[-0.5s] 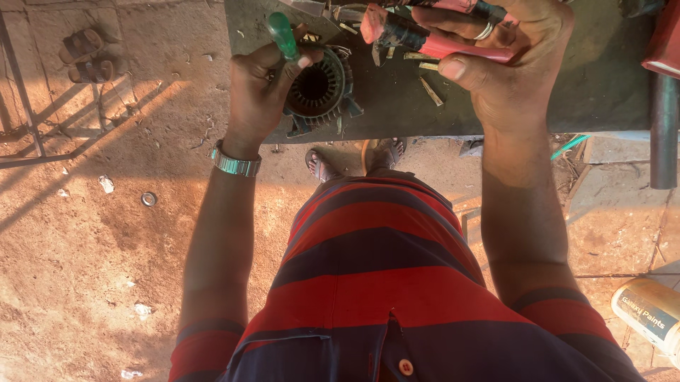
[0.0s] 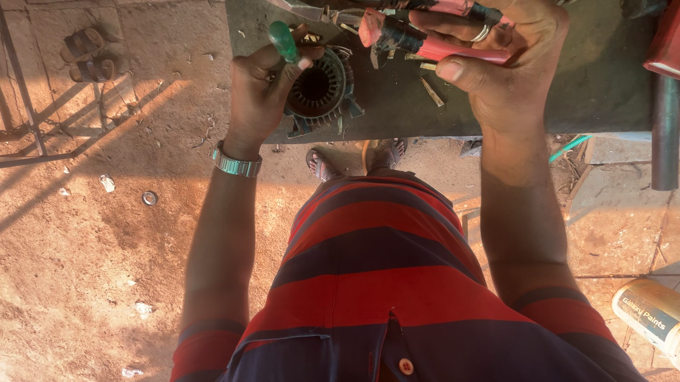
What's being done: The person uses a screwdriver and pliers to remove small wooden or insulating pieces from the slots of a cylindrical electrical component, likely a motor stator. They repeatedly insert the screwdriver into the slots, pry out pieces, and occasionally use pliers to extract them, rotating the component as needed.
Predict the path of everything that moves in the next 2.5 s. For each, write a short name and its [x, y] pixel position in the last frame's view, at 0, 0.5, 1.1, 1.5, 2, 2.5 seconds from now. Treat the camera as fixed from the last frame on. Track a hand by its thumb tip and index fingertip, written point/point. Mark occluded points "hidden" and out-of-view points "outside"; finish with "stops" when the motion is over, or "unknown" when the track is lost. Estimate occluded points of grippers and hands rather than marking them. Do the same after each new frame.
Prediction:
green-handled screwdriver: [284, 41] [288, 45] [292, 55] [291, 47] [291, 57] [269, 53]
red-handled pliers: [409, 31] [420, 22] [373, 28] [408, 13] [368, 24] [486, 13]
left hand: [310, 59]/[314, 51] [311, 62]/[316, 52] [309, 64]/[313, 62] [313, 63]/[318, 54] [312, 64]/[316, 59] [279, 58]/[276, 38]
right hand: [443, 67]/outside [425, 53]/outside [407, 55]/outside [408, 51]/outside [409, 51]/outside [485, 37]/outside

